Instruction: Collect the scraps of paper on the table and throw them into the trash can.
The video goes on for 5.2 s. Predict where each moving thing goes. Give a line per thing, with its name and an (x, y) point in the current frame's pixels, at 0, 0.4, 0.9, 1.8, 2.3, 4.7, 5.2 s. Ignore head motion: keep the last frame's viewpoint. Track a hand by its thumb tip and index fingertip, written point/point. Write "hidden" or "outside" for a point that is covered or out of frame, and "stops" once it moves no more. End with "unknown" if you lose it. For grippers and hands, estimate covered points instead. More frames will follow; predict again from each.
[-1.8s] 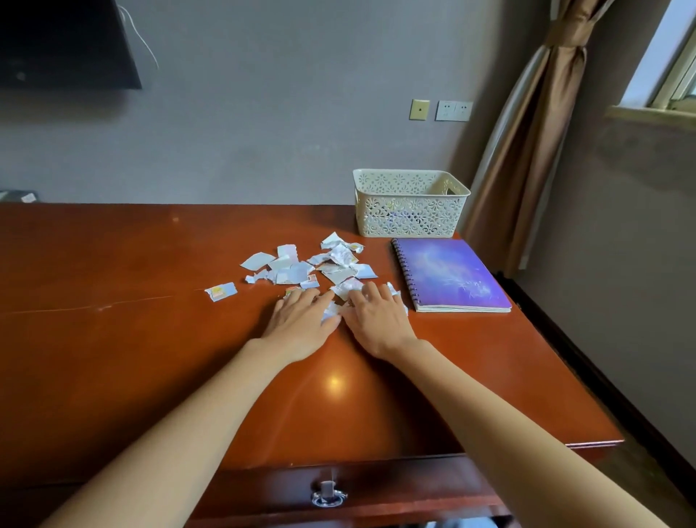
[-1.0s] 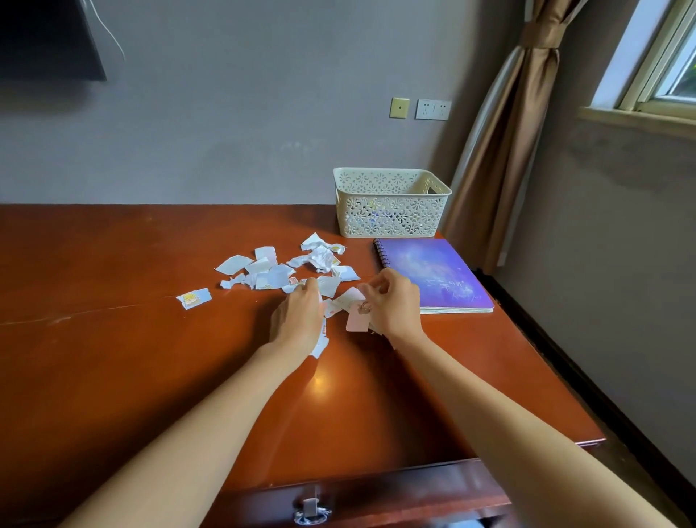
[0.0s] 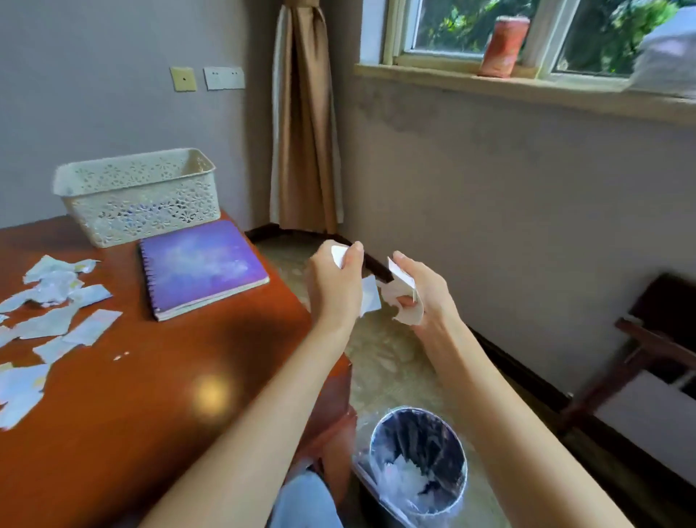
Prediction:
bunch of white paper scraps: (352, 272) (464, 378) (433, 452) hidden hidden hidden hidden
bunch of white paper scraps: (401, 292) (498, 395) (449, 462) hidden hidden hidden hidden
bunch of printed paper scraps: hidden hidden hidden hidden hidden (2, 332) (20, 331)
left hand: (354, 239)/(357, 257) (466, 361)/(471, 375) (421, 436)/(422, 438) (420, 427)/(432, 427) (402, 299)/(414, 303) (19, 342)/(27, 322) (54, 340)/(32, 321)
right hand: (390, 257)/(391, 274) (490, 373)/(492, 381) (445, 444)/(451, 458) (454, 446)/(452, 444) (440, 309)/(431, 306) (93, 335)/(79, 332) (99, 302)/(95, 298)

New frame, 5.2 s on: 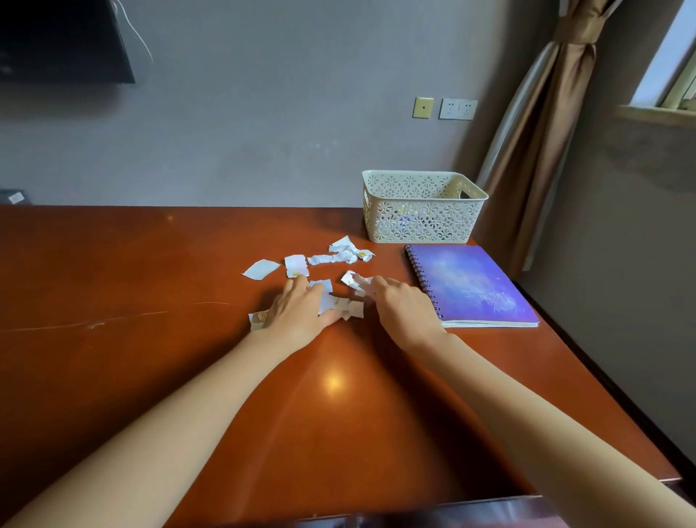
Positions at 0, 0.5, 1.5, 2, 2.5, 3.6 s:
bunch of printed paper scraps: (319, 288) (317, 281) (612, 329) outside outside hidden
bunch of printed paper scraps: (359, 284) (380, 289) (642, 349) outside outside hidden
left hand: (340, 305)/(322, 283) (338, 311)/(335, 290) (636, 331)/(630, 335) outside outside outside
right hand: (383, 287)/(374, 281) (405, 294)/(403, 294) (662, 351)/(669, 381) outside outside outside

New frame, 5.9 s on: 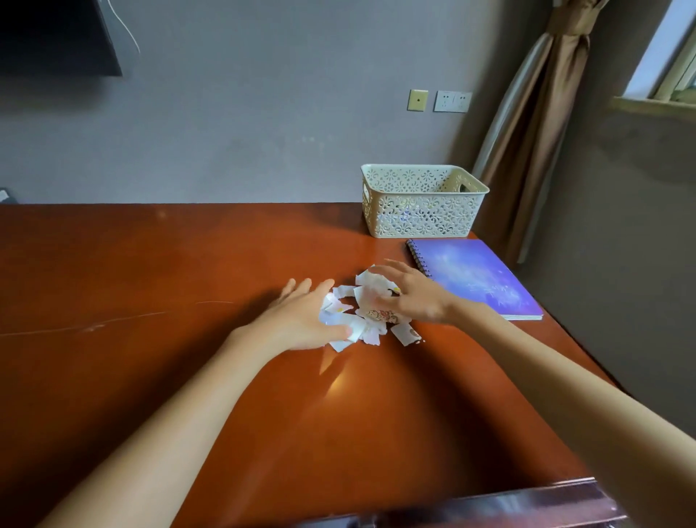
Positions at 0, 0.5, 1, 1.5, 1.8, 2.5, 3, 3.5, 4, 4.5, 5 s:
large bunch of white paper scraps: (336, 318) (336, 307) (338, 287) (339, 285) (343, 289) (335, 296) (433, 260) outside outside outside outside
bunch of ragged paper scraps: (375, 295) (361, 290) (382, 286) (395, 287) (392, 296) (386, 292) (498, 250) outside outside outside outside
left hand: (349, 327)/(332, 275) (338, 311)/(343, 290) (319, 290)/(327, 278) (323, 276)/(324, 267) (324, 278)/(329, 270) (321, 285)/(313, 282) (423, 256)/(417, 258) outside outside outside outside
right hand: (370, 298)/(366, 266) (359, 314)/(356, 310) (407, 296)/(391, 291) (437, 290)/(413, 281) (419, 287)/(412, 282) (393, 297)/(401, 302) (504, 257)/(515, 281) outside outside outside outside

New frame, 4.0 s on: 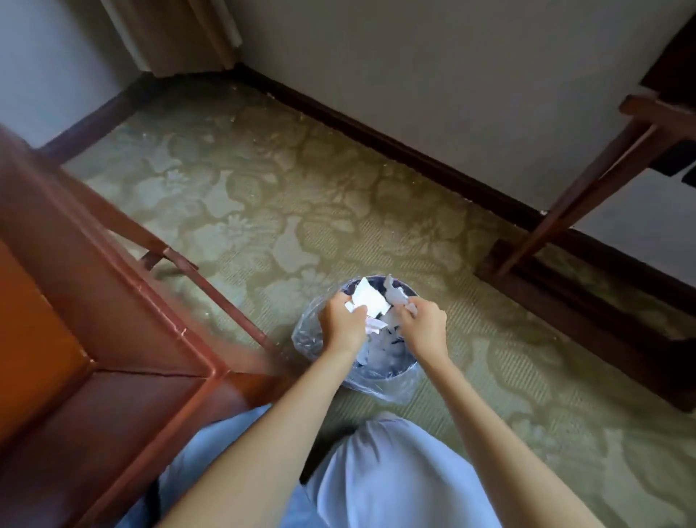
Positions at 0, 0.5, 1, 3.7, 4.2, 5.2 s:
large bunch of white paper scraps: (369, 304) (361, 334) (362, 339) hidden hidden hidden
bunch of ragged paper scraps: (398, 298) (383, 328) (378, 342) hidden hidden hidden
left hand: (360, 307)/(358, 312) (349, 339)/(348, 329) (340, 334)/(347, 325) outside outside outside
right hand: (410, 308)/(417, 320) (389, 334)/(393, 326) (389, 332)/(397, 317) outside outside outside

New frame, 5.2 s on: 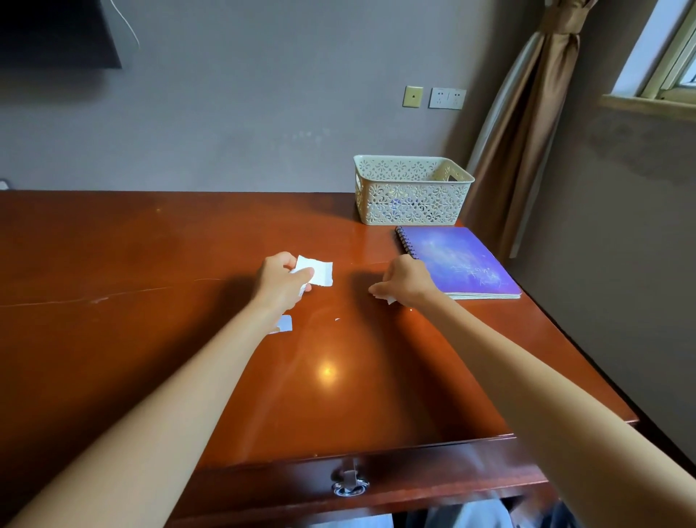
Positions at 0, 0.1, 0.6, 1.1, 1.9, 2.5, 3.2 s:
square white paper scrap: (313, 271) (304, 270) (227, 299) (324, 293) outside outside outside
small white paper scrap: (389, 297) (380, 297) (294, 334) (386, 315) outside outside hidden
paper scrap with orange mark: (281, 324) (281, 324) (278, 326) (372, 295) outside outside hidden
left hand: (309, 267)/(303, 269) (300, 263)/(295, 265) (224, 290)/(219, 291) (315, 281)/(313, 296) (682, 488)/(681, 491) (578, 520)/outside (629, 476)/(642, 487)
right hand: (376, 288)/(385, 296) (363, 287)/(374, 287) (271, 336)/(280, 326) (363, 297)/(374, 306) outside outside outside

